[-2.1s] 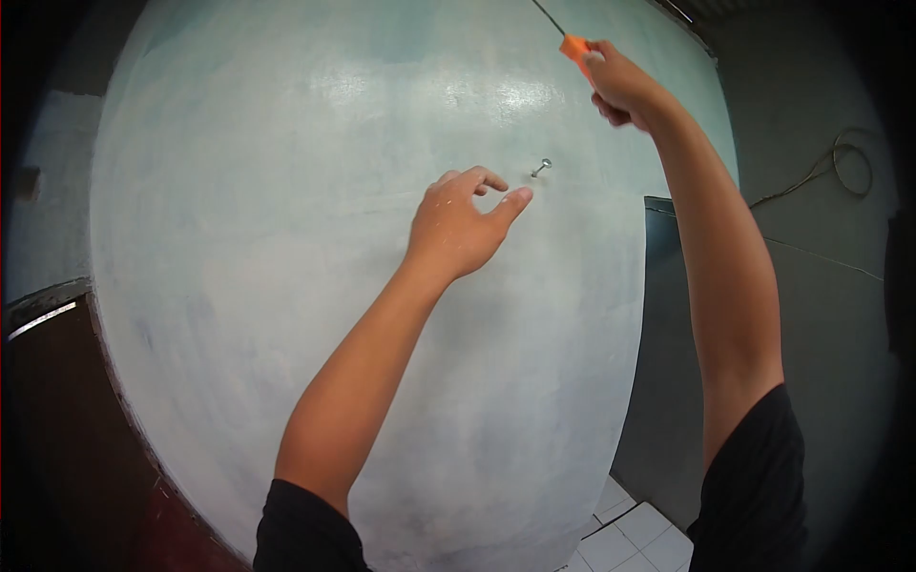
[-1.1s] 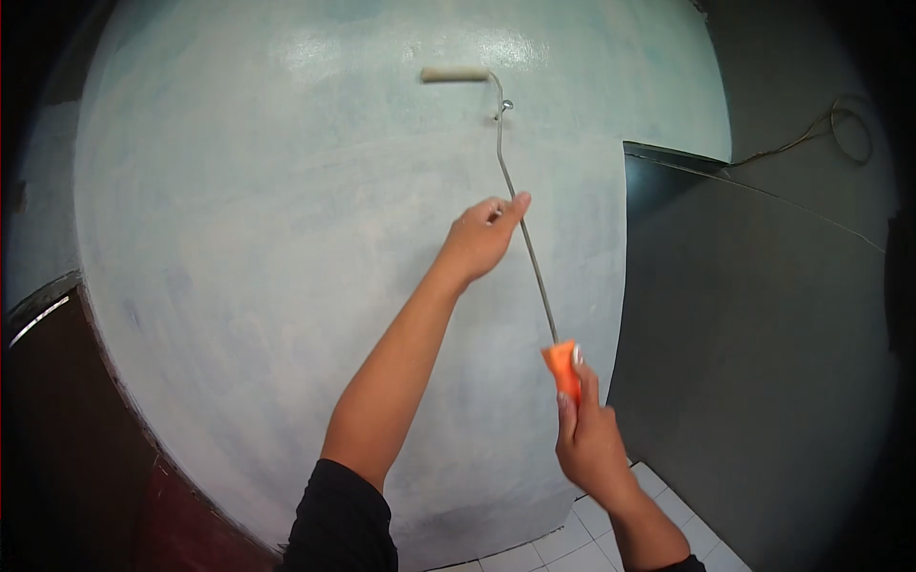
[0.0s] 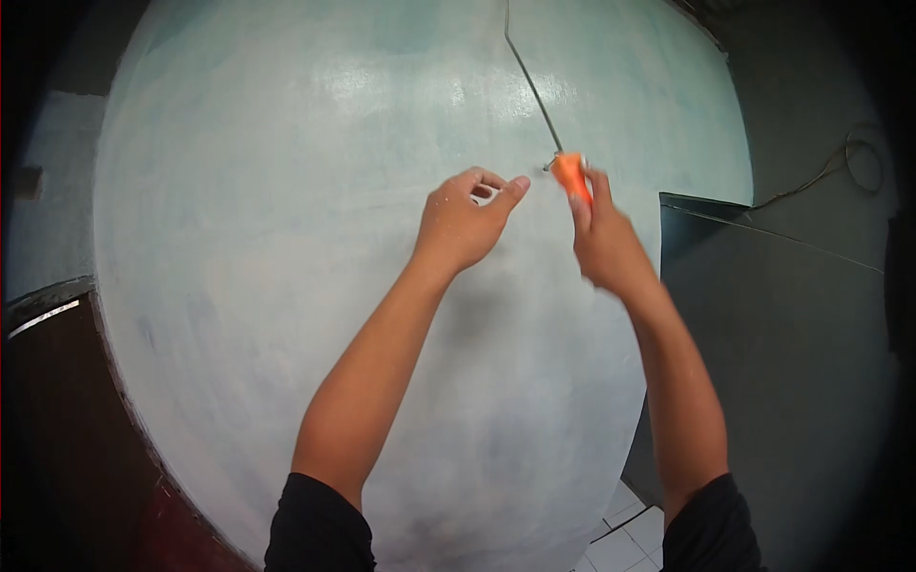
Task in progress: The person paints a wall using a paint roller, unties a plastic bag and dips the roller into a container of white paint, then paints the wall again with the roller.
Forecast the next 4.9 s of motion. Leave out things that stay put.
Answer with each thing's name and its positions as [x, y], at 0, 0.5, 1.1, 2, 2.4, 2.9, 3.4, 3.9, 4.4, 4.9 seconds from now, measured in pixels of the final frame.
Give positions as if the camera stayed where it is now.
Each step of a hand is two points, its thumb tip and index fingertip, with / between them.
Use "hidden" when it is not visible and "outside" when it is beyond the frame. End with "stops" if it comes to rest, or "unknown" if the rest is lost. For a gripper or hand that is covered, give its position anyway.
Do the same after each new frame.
paint roller with orange handle: [524, 71] [496, 9] [508, 266] [465, 73] outside [443, 138] [486, 360] [420, 127] outside [373, 47]
left hand: [524, 183]/[500, 197] [436, 180]/[414, 183] [472, 266]/[452, 263] [485, 218]/[462, 224] [384, 217]/[369, 224] [346, 252]/[345, 253] [361, 348]/[365, 336] [348, 328]/[354, 316] [315, 286]/[319, 275] [306, 264]/[309, 263]
right hand: [575, 199]/[586, 168] [513, 33]/[518, 17] [525, 438]/[544, 402] [514, 199]/[531, 167] [464, 6]/[478, 0] [490, 304]/[517, 275] [497, 558]/[523, 531] [500, 306]/[537, 266] [415, 6]/outside [400, 134]/[435, 100]

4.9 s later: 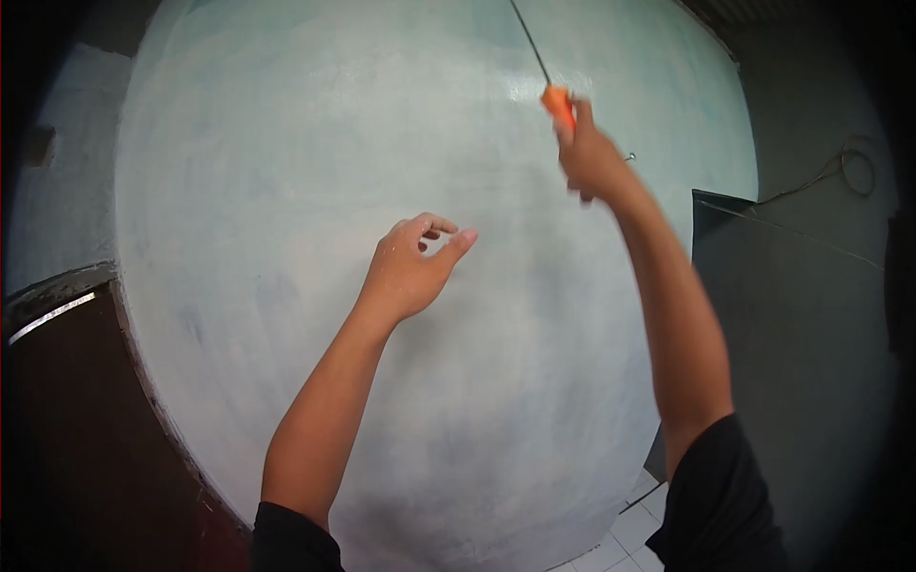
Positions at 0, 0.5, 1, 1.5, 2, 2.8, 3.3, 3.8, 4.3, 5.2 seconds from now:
paint roller with orange handle: [532, 43] [548, 345] [539, 206] [468, 2] [463, 23] [524, 341] [484, 103] outside [441, 167] [414, 151]
left hand: [471, 234]/[450, 236] [566, 318]/[531, 326] [548, 265]/[517, 269] [444, 180]/[415, 182] [360, 212]/[345, 209] [473, 347]/[456, 339] [420, 287]/[404, 280] [310, 267]/[304, 258] [312, 294]/[311, 282] [410, 223]/[404, 255]
right hand: [560, 127]/[577, 101] [573, 507]/[598, 469] [572, 372]/[594, 327] [494, 56]/[509, 35] [495, 96]/[516, 73] [539, 523]/[567, 490] [538, 263]/[563, 209] [439, 11]/outside [468, 351]/[501, 297] [448, 339]/[482, 283]

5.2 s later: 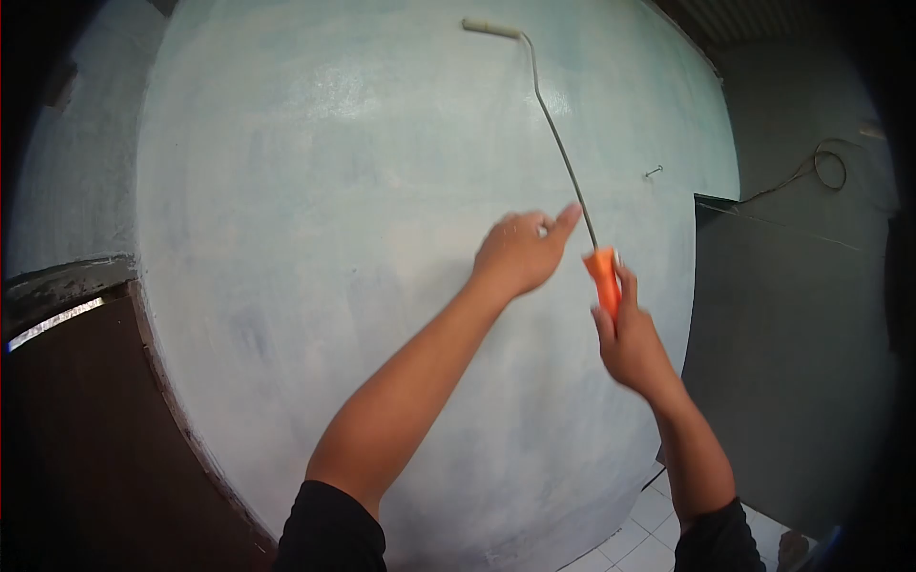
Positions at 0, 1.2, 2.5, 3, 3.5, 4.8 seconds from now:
paint roller with orange handle: [564, 154] [539, 295] [552, 315] [509, 80] outside [494, 313]
left hand: [574, 213]/[539, 243] [552, 270]/[512, 278] [566, 327]/[549, 333] [488, 131]/[462, 142] [366, 167]/[340, 157] [487, 319]/[453, 304]
right hand: [599, 310]/[618, 263] [571, 467]/[595, 418] [615, 490]/[619, 458] [569, 204]/[574, 161] outside [535, 506]/[561, 450]

